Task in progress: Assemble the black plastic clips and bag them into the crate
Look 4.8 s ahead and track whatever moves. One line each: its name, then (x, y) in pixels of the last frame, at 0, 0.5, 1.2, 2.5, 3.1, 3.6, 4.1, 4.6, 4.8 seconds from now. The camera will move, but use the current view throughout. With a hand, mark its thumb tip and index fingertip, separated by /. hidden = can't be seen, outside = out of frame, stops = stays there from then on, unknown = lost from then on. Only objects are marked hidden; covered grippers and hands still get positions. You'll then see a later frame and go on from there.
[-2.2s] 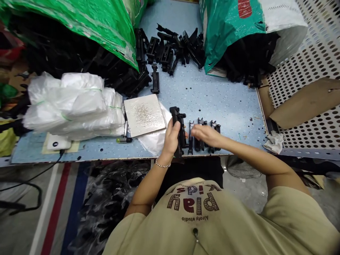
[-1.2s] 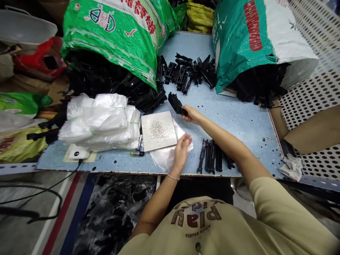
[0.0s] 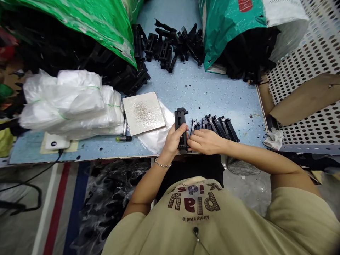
black plastic clip: (194, 127) (194, 127) (194, 127) (194, 127) (194, 127) (194, 127) (190, 134) (190, 142) (186, 146)
black plastic clip: (181, 130) (179, 133) (186, 129) (186, 147) (172, 147) (152, 178) hidden hidden hidden
black plastic clip: hidden hidden (199, 74) (194, 92) stops
clear plastic bag: hidden hidden hidden (164, 138) (161, 142) (156, 168) hidden hidden hidden
left hand: (186, 123)/(185, 127) (181, 128)/(175, 121) (190, 133)/(184, 121) (159, 137)/(159, 139) (163, 156)/(172, 146) (152, 190)/(155, 176) (146, 171)/(148, 169) (163, 148)/(160, 149) (161, 140)/(161, 145)
right hand: (187, 150)/(191, 147) (184, 86)/(183, 87) (205, 83)/(205, 84) (197, 153)/(193, 155) (181, 143)/(176, 152) (182, 163)/(180, 146) (196, 145)/(197, 132) (197, 154)/(192, 148) (194, 155)/(187, 152)

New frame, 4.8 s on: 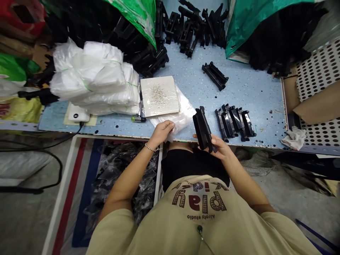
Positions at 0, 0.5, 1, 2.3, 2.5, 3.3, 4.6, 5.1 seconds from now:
black plastic clip: (202, 129) (199, 121) (195, 122) (139, 172) hidden hidden hidden hidden
black plastic clip: (223, 123) (223, 123) (223, 123) (224, 120) (218, 125) (187, 117) (153, 177) hidden
black plastic clip: (235, 121) (235, 121) (235, 121) (235, 121) (235, 121) (235, 121) (231, 117) (221, 120)
clear plastic bag: (178, 123) (179, 122) (179, 125) (141, 172) hidden hidden hidden hidden
clear plastic bag: hidden hidden hidden (174, 123) (174, 123) (176, 124) (153, 177) hidden
left hand: (174, 124)/(174, 129) (172, 124)/(171, 128) (172, 126)/(171, 126) (146, 169)/(148, 163) (156, 158)/(157, 157) (171, 121)/(171, 125) (157, 172)/(161, 163) (175, 139)/(177, 138)
right hand: (209, 140)/(201, 137) (203, 131)/(199, 131) (200, 130)/(197, 130) (218, 133)/(224, 121) (220, 135)/(227, 123) (191, 127)/(189, 130) (221, 130)/(224, 121) (220, 131)/(223, 126)

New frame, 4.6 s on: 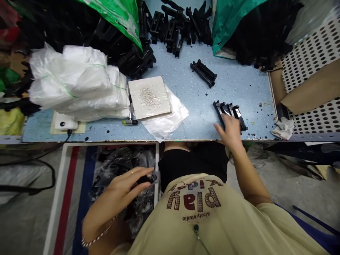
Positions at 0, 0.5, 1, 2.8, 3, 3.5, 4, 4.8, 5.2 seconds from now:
black plastic clip: (222, 113) (212, 117) (181, 114) (149, 168) hidden hidden hidden hidden hidden
black plastic clip: (237, 117) (237, 117) (237, 117) (237, 117) (222, 117) (182, 116) (182, 115) (177, 136) (167, 133)
clear plastic bag: (167, 123) (165, 125) (170, 123) (149, 168) hidden hidden hidden hidden hidden
clear plastic bag: hidden hidden hidden (168, 122) (169, 124) (171, 123) (171, 124) (170, 129) (176, 128)
left hand: (151, 174)/(156, 164) (169, 140)/(170, 138) (170, 121)/(167, 122) (154, 169)/(154, 170) (167, 138)/(166, 136) (168, 122)/(164, 125) (165, 121)/(160, 120) (170, 139)/(180, 128) (181, 156)/(189, 146)
right hand: (214, 127)/(216, 118) (213, 128)/(217, 123) (189, 128)/(183, 128) (233, 126)/(241, 123) (222, 129)/(222, 127) (193, 128)/(184, 129) (191, 126)/(182, 126) (185, 136)/(183, 146) (184, 162)/(178, 143)

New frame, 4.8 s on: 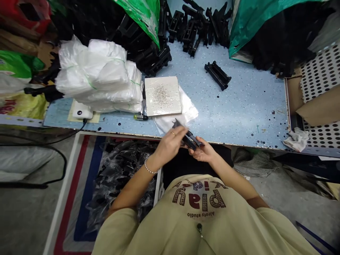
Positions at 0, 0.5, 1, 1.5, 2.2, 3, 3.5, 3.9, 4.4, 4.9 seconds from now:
black plastic clip: (187, 136) (181, 130) hidden hidden hidden hidden hidden hidden hidden hidden
black plastic clip: (218, 75) (218, 75) (218, 75) (218, 75) (199, 115) (202, 117) (205, 124) (225, 129) hidden hidden
bunch of black plastic clips: (198, 27) (198, 27) (198, 27) (198, 27) (198, 27) (198, 27) (198, 27) (198, 27) (197, 30) (197, 41)
left hand: (179, 138)/(191, 128) (189, 156)/(198, 147) (131, 150)/(124, 144) (152, 150)/(152, 152) (211, 104)/(210, 101) (212, 108)/(208, 95) (215, 116)/(213, 105) (224, 125)/(230, 116) (197, 7)/outside (192, 24)/(193, 22)
right hand: (193, 137)/(190, 146) (191, 162)/(187, 142) (196, 145)/(194, 141) (215, 95)/(216, 86) (218, 110)/(218, 101) (206, 133)/(207, 140) (217, 113)/(219, 116) (216, 68)/(214, 73) (210, 13)/(219, 8) (207, 35)/(211, 27)

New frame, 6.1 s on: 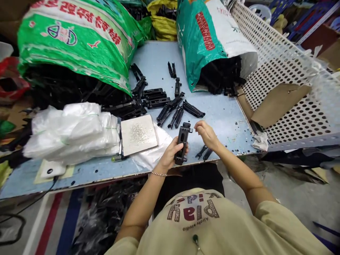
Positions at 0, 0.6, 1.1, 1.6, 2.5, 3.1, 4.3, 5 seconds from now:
black plastic clip: (182, 143) (182, 146) (187, 147) (192, 145) (192, 145) hidden hidden hidden
black plastic clip: (193, 109) (193, 109) (193, 109) (179, 128) (173, 139) (186, 150) hidden hidden
black plastic clip: (176, 118) (176, 118) (176, 118) (176, 118) (176, 118) (168, 133) hidden (185, 142)
left hand: (183, 142)/(185, 141) (183, 140)/(183, 143) (187, 142)/(183, 137) (181, 125)/(181, 121) (177, 136)/(171, 132) (160, 128)/(172, 128) unknown
right hand: (196, 125)/(192, 127) (190, 143)/(193, 147) (189, 122)/(188, 126) (193, 128)/(191, 128) (180, 144)/(184, 154) (178, 134)/(169, 134) (196, 147)/(199, 149) (203, 128)/(201, 125)

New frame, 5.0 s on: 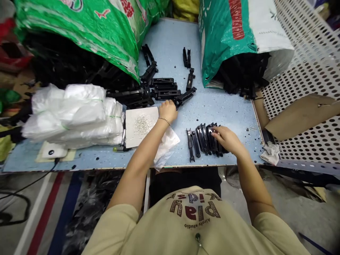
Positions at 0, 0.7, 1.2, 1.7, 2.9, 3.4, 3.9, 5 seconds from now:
black plastic clip: (174, 103) (185, 147) (180, 147) (166, 179) (164, 145) (175, 149) (172, 148) (171, 165)
left hand: (179, 111)/(173, 100) (189, 146)/(190, 144) (184, 142)/(184, 144) (174, 166)/(178, 173) (157, 152)/(152, 154) (155, 153)/(147, 157) (162, 154)/(156, 157) (161, 172)/(170, 162)
right hand: (213, 132)/(211, 127) (199, 134)/(193, 128) (185, 159)/(188, 159) (177, 179)/(175, 167) (169, 150)/(167, 150) (181, 157)/(178, 156) (179, 156)/(178, 158) (178, 160)/(174, 173)

